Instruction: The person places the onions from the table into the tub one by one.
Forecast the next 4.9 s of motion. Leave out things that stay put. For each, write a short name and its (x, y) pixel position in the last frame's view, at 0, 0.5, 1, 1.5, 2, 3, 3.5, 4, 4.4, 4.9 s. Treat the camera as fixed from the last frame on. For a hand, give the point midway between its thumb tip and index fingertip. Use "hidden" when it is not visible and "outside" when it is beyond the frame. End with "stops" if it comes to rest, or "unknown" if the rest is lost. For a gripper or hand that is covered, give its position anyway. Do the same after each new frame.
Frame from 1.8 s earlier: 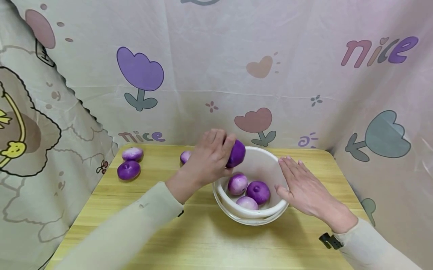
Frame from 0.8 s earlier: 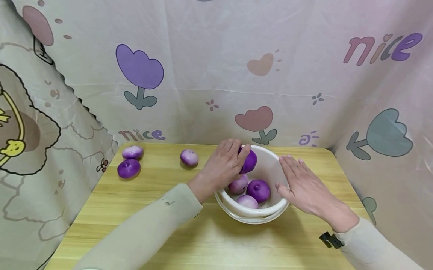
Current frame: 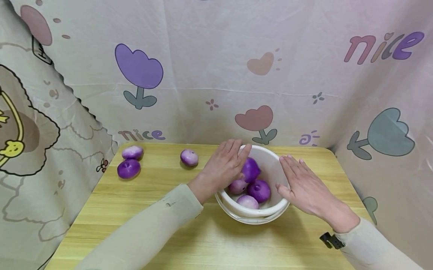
purple and white onion: (250, 170) (257, 176) stops
purple and white onion: (189, 157) (189, 157) (189, 157) (189, 157) (189, 157) (192, 158) (187, 157) (187, 146) (195, 143) (210, 139)
left hand: (243, 162) (236, 159) (234, 154) (197, 140) (191, 151) (182, 156) (177, 153) (180, 148) (187, 144) (202, 140)

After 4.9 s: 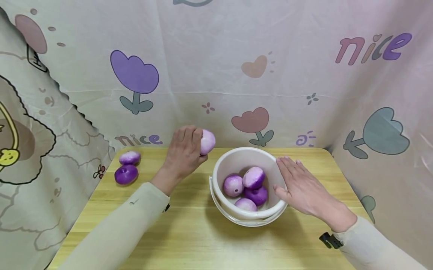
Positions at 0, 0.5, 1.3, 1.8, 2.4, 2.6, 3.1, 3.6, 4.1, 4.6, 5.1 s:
purple and white onion: (206, 142) (223, 147) (241, 162) (240, 162) (235, 171) stops
left hand: (198, 143) (217, 149) (234, 165) (232, 163) (231, 160) (227, 158) (228, 160) (218, 155) (160, 148) (123, 160) (120, 169)

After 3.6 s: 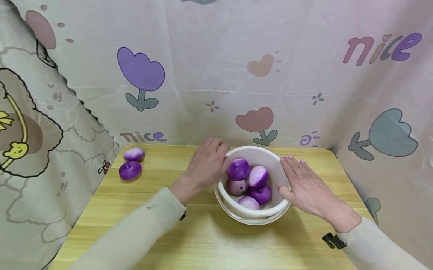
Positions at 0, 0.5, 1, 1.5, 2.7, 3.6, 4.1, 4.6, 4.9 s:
purple and white onion: (130, 170) (130, 170) (130, 170) (133, 170) (138, 171) (139, 154) (140, 148) (145, 144) (154, 143)
left hand: (223, 154) (165, 145) (128, 156) (125, 165) (134, 168) (133, 156) (133, 149) (139, 144) (148, 143)

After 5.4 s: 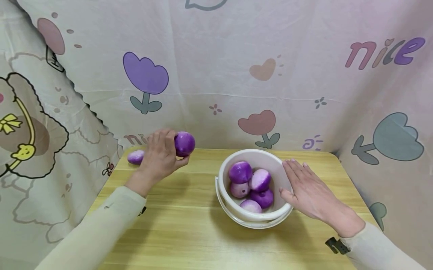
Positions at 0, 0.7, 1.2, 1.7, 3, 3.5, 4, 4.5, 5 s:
purple and white onion: (183, 144) (223, 156) (245, 173) (248, 181) (241, 195) (237, 195) stops
left hand: (176, 146) (217, 159) (240, 175) (244, 183) (245, 184) (243, 183) (234, 174) (175, 151) (135, 152)

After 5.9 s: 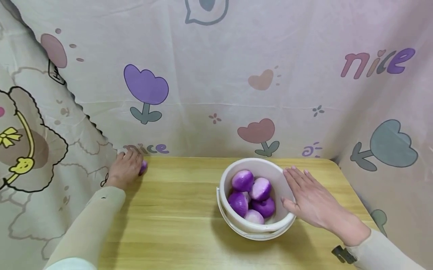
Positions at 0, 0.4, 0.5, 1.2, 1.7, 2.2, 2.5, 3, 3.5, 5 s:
purple and white onion: (139, 167) (140, 166) (140, 166) (139, 163) (145, 159) (156, 155) (163, 152) (183, 147) (210, 149) (264, 207)
left hand: (130, 161) (129, 167) (129, 167) (130, 167) (135, 162) (146, 158) (155, 156) (175, 150) (202, 153) unknown

